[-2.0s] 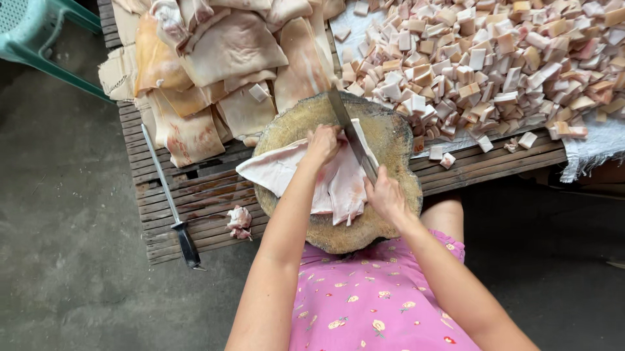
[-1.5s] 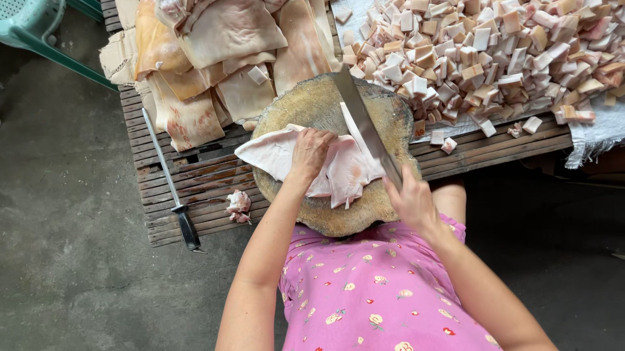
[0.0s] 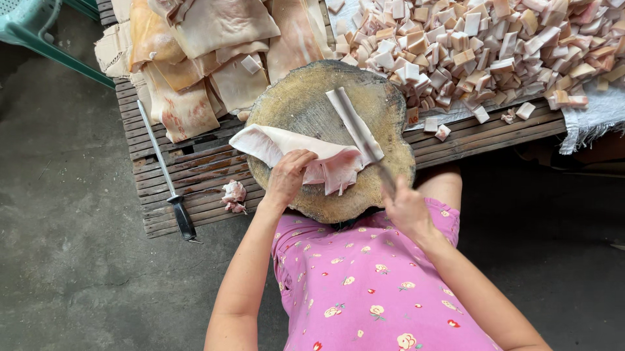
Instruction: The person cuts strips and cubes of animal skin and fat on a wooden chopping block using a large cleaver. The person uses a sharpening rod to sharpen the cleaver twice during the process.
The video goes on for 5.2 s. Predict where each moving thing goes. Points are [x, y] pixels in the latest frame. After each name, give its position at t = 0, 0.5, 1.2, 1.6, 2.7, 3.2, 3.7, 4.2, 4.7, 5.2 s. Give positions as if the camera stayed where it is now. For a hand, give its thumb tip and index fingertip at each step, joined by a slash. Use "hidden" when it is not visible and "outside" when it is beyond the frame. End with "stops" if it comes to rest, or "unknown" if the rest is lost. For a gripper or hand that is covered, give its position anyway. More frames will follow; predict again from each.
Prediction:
large steel cleaver: [359, 135] [374, 117] [349, 128] [357, 129] [346, 113] [358, 104] [368, 85] [361, 93] [359, 95] [379, 89]
black-handled sharpening rod: [167, 175] [167, 175] [166, 176] [163, 186] [304, 168] [304, 161] [317, 172] [305, 169] [305, 165] [315, 179]
triangular sheet of fatty skin: [308, 156] [308, 149] [283, 154] stops
left hand: [307, 165]/[313, 155] [303, 99]/[302, 77] [192, 208]/[177, 212] [193, 215]/[192, 223] [299, 222]/[294, 218] [300, 224]/[290, 221] [306, 227]/[296, 225] [299, 226]/[289, 223] [294, 224]/[287, 223] [284, 231]/[259, 233]
right hand: [383, 186]/[396, 178] [393, 178]/[403, 172] [375, 183]/[388, 173] [380, 171]/[394, 155] [380, 171]/[384, 148] [389, 165]/[394, 134] [392, 155]/[396, 134] [387, 157]/[387, 137] [390, 159]/[395, 131] [394, 165]/[395, 149]

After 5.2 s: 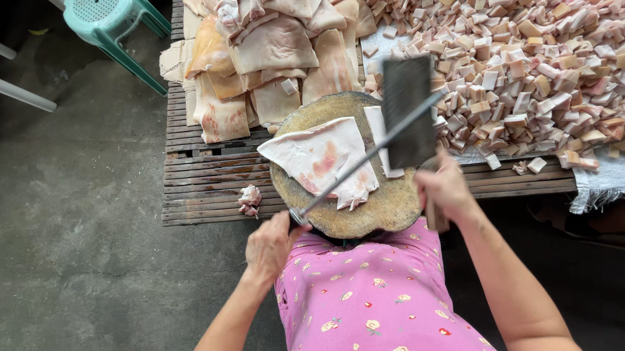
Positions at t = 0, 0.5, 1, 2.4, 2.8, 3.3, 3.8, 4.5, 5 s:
large steel cleaver: [409, 115] [411, 126] [398, 136] [439, 116] [402, 124] [376, 144] [354, 180] [383, 151] [360, 141]
black-handled sharpening rod: [347, 175] [339, 174] [343, 176] [352, 190] [311, 163] [320, 167] [246, 165] [211, 176] [214, 168]
triangular sheet of fatty skin: [320, 157] [320, 157] [320, 157] [320, 157] [320, 157] [320, 157] [320, 157] [320, 157] [328, 143]
left hand: [307, 223]/[283, 222] [303, 226]/[280, 229] [305, 229]/[282, 228] [307, 241]/[284, 238] [291, 217]/[269, 220] [298, 226]/[280, 228] [253, 211]/[246, 226] [228, 203]/[214, 204] [318, 133]/[316, 121]
right hand: [413, 182]/[415, 169] [413, 189]/[416, 171] [408, 194]/[411, 169] [423, 176]/[428, 162] [420, 183]/[426, 166] [410, 188]/[417, 168] [391, 212]/[394, 194] [392, 210]/[405, 186] [369, 182]/[381, 174]

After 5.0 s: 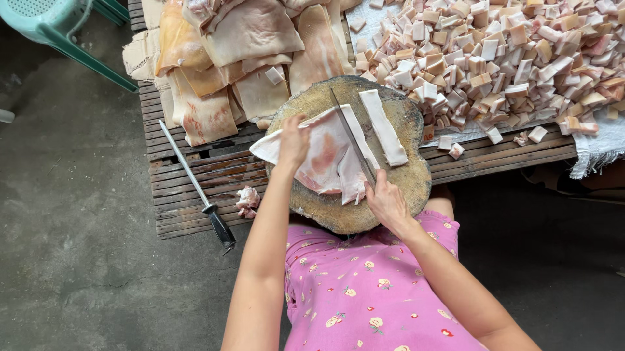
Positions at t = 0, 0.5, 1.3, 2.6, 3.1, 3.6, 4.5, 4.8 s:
large steel cleaver: [353, 137] [362, 99] [359, 111] [368, 136] [342, 111] [325, 65] [315, 107] [334, 94]
triangular sheet of fatty skin: [320, 151] [323, 145] [319, 148] [322, 155] [313, 143] [309, 148] [306, 152] [307, 159]
left hand: [306, 129]/[302, 116] [325, 122]/[319, 104] [319, 139]/[329, 129] [306, 135]/[307, 122] [293, 128]/[284, 110] [295, 132]/[284, 114] [303, 130]/[303, 121] [294, 157]/[303, 140]
right hand: [366, 180]/[378, 170] [368, 160]/[380, 156] [387, 170]/[398, 156] [392, 187]/[403, 178] [368, 176]/[375, 170] [356, 156]/[366, 143] [343, 148]/[354, 141] [370, 159]/[381, 154]

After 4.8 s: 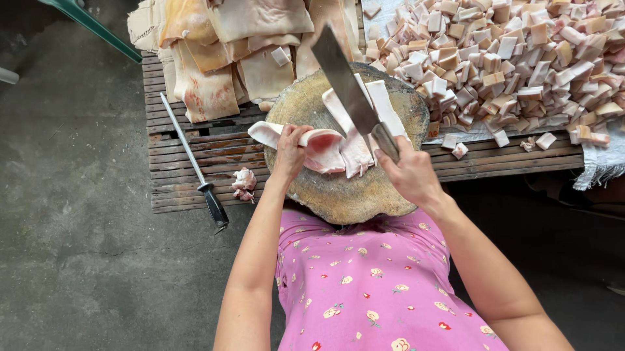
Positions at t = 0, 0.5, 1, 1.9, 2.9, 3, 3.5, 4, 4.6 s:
large steel cleaver: [346, 83] [344, 130] [350, 75] [361, 134] [294, 75] [290, 65] [327, 98] [328, 140] [341, 138]
triangular sheet of fatty skin: [314, 147] [307, 156] [304, 161] [309, 138] [308, 141] [309, 140] [310, 151] [306, 154] [290, 187]
left hand: [299, 146]/[309, 129] [297, 166]/[302, 158] [288, 167]/[293, 164] [286, 118]/[277, 99] [309, 119]/[302, 107] [308, 119]/[302, 107] [293, 145]/[301, 134] [285, 150]/[293, 138] [268, 172]/[276, 153]
right hand: [378, 153]/[389, 149] [368, 180]/[380, 173] [380, 160]/[391, 152] [384, 190]/[396, 184] [321, 127]/[334, 123] [316, 118]/[329, 114] [354, 148]/[365, 148] [358, 190]/[371, 186] [372, 186]/[384, 184]

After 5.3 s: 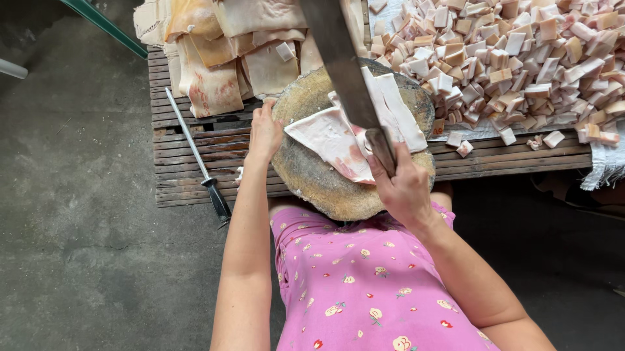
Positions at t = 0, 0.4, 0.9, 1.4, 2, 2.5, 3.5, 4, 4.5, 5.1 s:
large steel cleaver: [342, 63] [341, 136] [324, 82] [361, 90] [334, 120] [343, 124] [302, 85] [332, 87] [341, 137] [370, 130]
triangular sheet of fatty skin: [329, 139] [327, 148] [331, 144] [324, 150] [330, 197] [320, 139] [323, 146] [313, 162] [287, 156] [305, 142]
strips of fatty skin: [391, 110] [391, 110] [391, 110] [391, 110] [391, 110] [391, 110] [391, 110] [391, 110] [391, 110] [344, 121]
left hand: [282, 122]/[273, 101] [326, 136]/[314, 116] [326, 134]/[314, 119] [304, 148]/[312, 138] [326, 202]/[334, 193] [281, 119]/[277, 96] [319, 143]/[317, 135] [302, 170]/[303, 161] [281, 160]/[285, 153] [299, 142]/[303, 139]
right hand: [375, 164]/[387, 156] [361, 186]/[373, 181] [348, 134]/[361, 118] [380, 186]/[392, 176] [359, 175]/[373, 165] [371, 182]/[383, 179] [327, 138]/[342, 131] [359, 173]/[369, 160] [379, 191]/[388, 187] [387, 189]/[399, 187]

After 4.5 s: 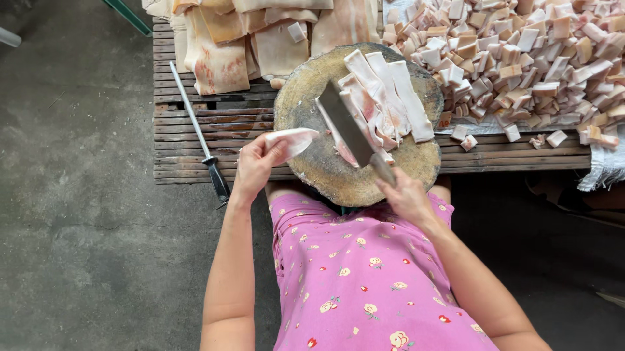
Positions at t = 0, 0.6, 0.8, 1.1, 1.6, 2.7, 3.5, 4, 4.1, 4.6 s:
large steel cleaver: [346, 125] [375, 121] [343, 131] [411, 102] [422, 89] [383, 94] [393, 102] [372, 95] [373, 93] [376, 124]
triangular sheet of fatty skin: [292, 140] [308, 128] [292, 130] [313, 106] [377, 108] [373, 113] [372, 117] [365, 116] [364, 115] hidden
strips of fatty skin: [383, 100] [354, 106] [329, 121] [337, 108] [337, 108] [337, 108] [337, 108] [337, 108] [337, 108] [344, 117]
left hand: [285, 144]/[289, 137] [302, 129]/[306, 126] [290, 128]/[293, 125] [321, 107]/[321, 108] [366, 108]/[361, 100] [365, 106]/[360, 102] [362, 122]/[363, 103] [361, 119]/[355, 111] [360, 119]/[354, 111] [322, 102]/[326, 88]
right hand: [381, 182]/[390, 178] [388, 181]/[401, 179] [369, 186]/[379, 181] [413, 167]/[424, 166] [424, 151]/[433, 152] [396, 143]/[409, 141] [405, 157]/[414, 159] [385, 149]/[399, 144] [388, 149]/[401, 146] [407, 175]/[418, 169]

